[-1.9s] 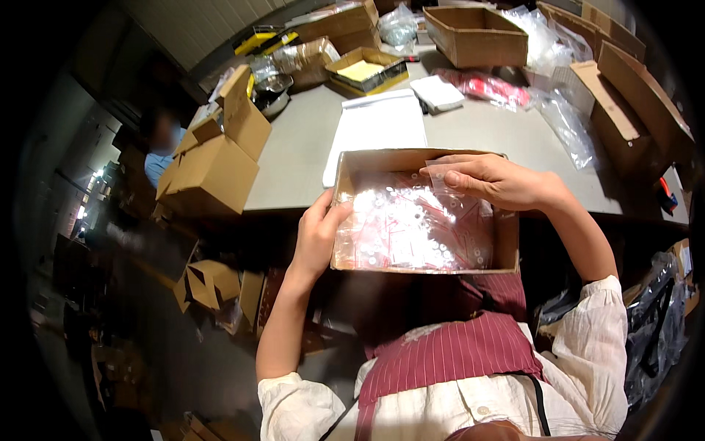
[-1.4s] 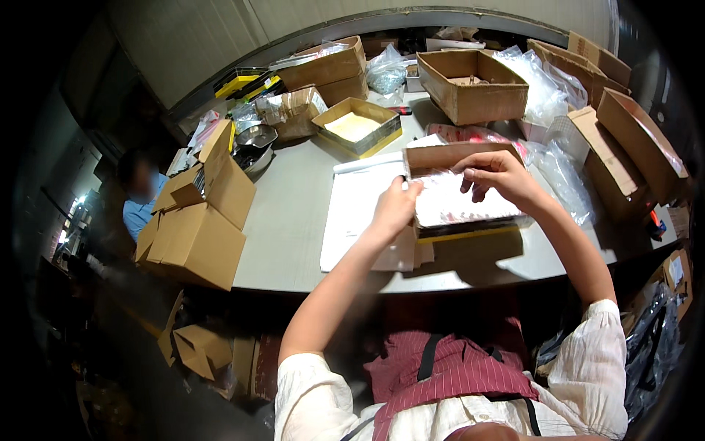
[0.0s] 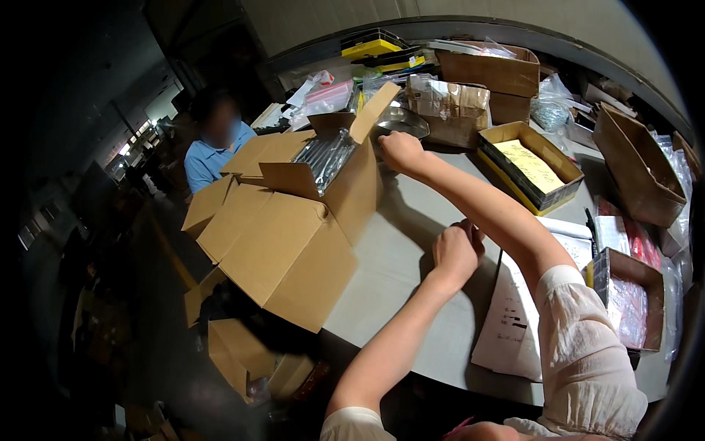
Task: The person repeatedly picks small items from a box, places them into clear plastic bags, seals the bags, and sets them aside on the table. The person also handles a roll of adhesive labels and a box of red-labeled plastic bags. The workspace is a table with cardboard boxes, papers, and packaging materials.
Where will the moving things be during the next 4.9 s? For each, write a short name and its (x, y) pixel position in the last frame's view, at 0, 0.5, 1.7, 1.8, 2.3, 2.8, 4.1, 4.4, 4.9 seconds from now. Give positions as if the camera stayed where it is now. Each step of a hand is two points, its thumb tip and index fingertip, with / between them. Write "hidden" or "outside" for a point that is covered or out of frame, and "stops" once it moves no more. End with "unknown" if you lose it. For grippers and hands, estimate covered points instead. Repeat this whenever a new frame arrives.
right hand: (378, 154)/(383, 149) (381, 151)/(387, 144) (444, 194)/(439, 199) (425, 176)/(425, 179) (388, 150)/(397, 148) (400, 147)/(403, 146) (377, 146)/(382, 141) (382, 131)/(382, 135) (422, 189)/(431, 191)

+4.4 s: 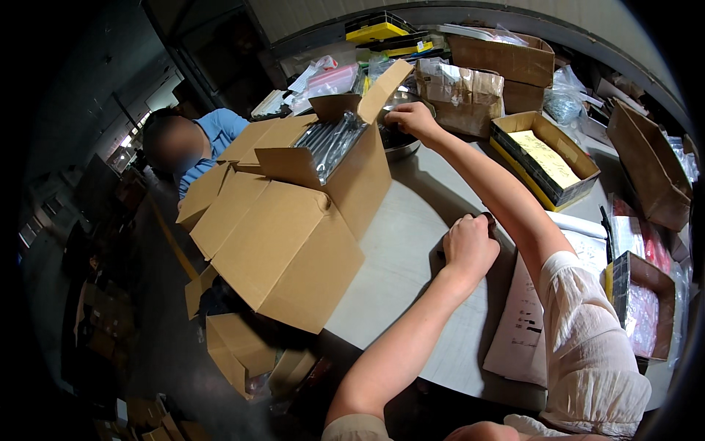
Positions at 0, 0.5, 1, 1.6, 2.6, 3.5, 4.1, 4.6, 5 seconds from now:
small clear zip bag with washers: hidden hidden hidden hidden (467, 218) (529, 277) (535, 278) (532, 275) (536, 267)
left hand: (481, 235)/(486, 230) (493, 234)/(493, 233) (505, 243)/(503, 243) (505, 237)/(499, 237) (467, 211)/(471, 197) (526, 271)/(533, 247) (536, 275)/(528, 284) (527, 286)/(520, 283) (529, 278)/(540, 253)
right hand: (385, 117)/(386, 121) (429, 179)/(439, 182) (448, 189)/(460, 189) (474, 200)/(469, 200) (543, 359)/(531, 334) (530, 282)/(531, 278) (533, 284)/(537, 286) (539, 280)/(542, 280) (541, 266)/(542, 280)

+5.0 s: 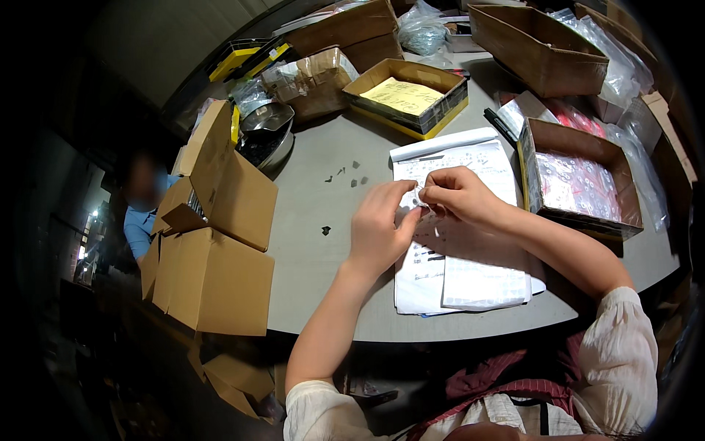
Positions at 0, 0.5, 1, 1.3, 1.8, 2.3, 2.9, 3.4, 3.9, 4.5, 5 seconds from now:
small clear zip bag with washers: (418, 200) (418, 200) (416, 207) (396, 200) (414, 198) (323, 176) (329, 179) (332, 179) (334, 177) (302, 179) (324, 178)
small black plastic cap: (356, 164) (356, 164) (356, 164) (356, 164) (356, 164) (360, 157) (339, 149) hidden hidden hidden hidden
small black plastic cap: (363, 180) (363, 180) (363, 180) (363, 180) (363, 180) (363, 180) (363, 180) (363, 180) (348, 175) hidden hidden
small black plastic cap: (326, 229) (326, 229) (326, 229) (326, 229) (326, 229) hidden hidden hidden hidden (326, 223) (320, 167)
left hand: (417, 212)/(413, 186) (420, 213)/(412, 190) (413, 199)/(423, 195) (402, 198)/(395, 181) (419, 203)/(411, 191) (329, 175)/(321, 174) (336, 182)/(328, 175) (339, 185)/(329, 177) (338, 185)/(328, 177) (313, 178)/(303, 175) (330, 184)/(323, 176)
right hand: (423, 196)/(433, 209) (433, 197)/(426, 187) (432, 198)/(431, 190) (435, 193)/(429, 191) (439, 193)/(428, 188) (369, 159)/(360, 156) (346, 157)/(341, 150) (339, 168)/(337, 161) (348, 179)/(351, 169) (338, 218)/(334, 210) (332, 165)/(324, 158)

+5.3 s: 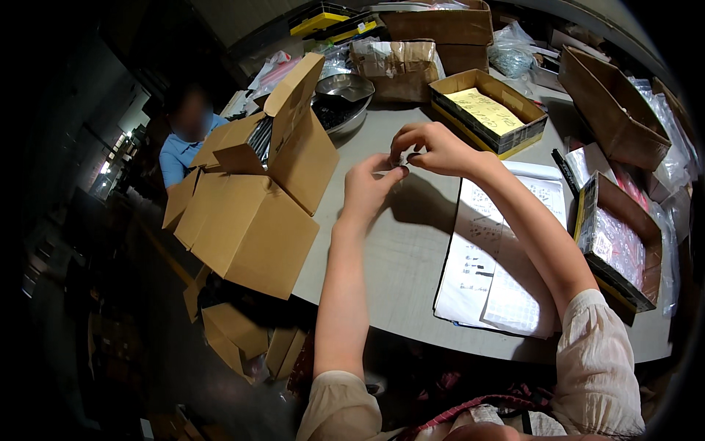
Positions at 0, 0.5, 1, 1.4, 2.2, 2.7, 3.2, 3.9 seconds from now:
small clear zip bag with washers: (400, 161) (405, 157) (403, 158) (403, 155) (367, 166) (384, 169) (389, 161) (371, 167)
left hand: (403, 170)/(400, 162) (394, 160)/(395, 152) (392, 162)/(389, 147) (393, 165)/(384, 144) (378, 164)/(372, 168) (396, 173)/(389, 166) (397, 168)/(396, 158) (385, 165)/(377, 164)
right hand: (409, 161)/(398, 157) (417, 158)/(409, 151) (416, 156)/(400, 152) (412, 151)/(397, 142) (421, 162)/(409, 159) (415, 169)/(413, 164) (398, 153)/(391, 148) (414, 173)/(406, 170)

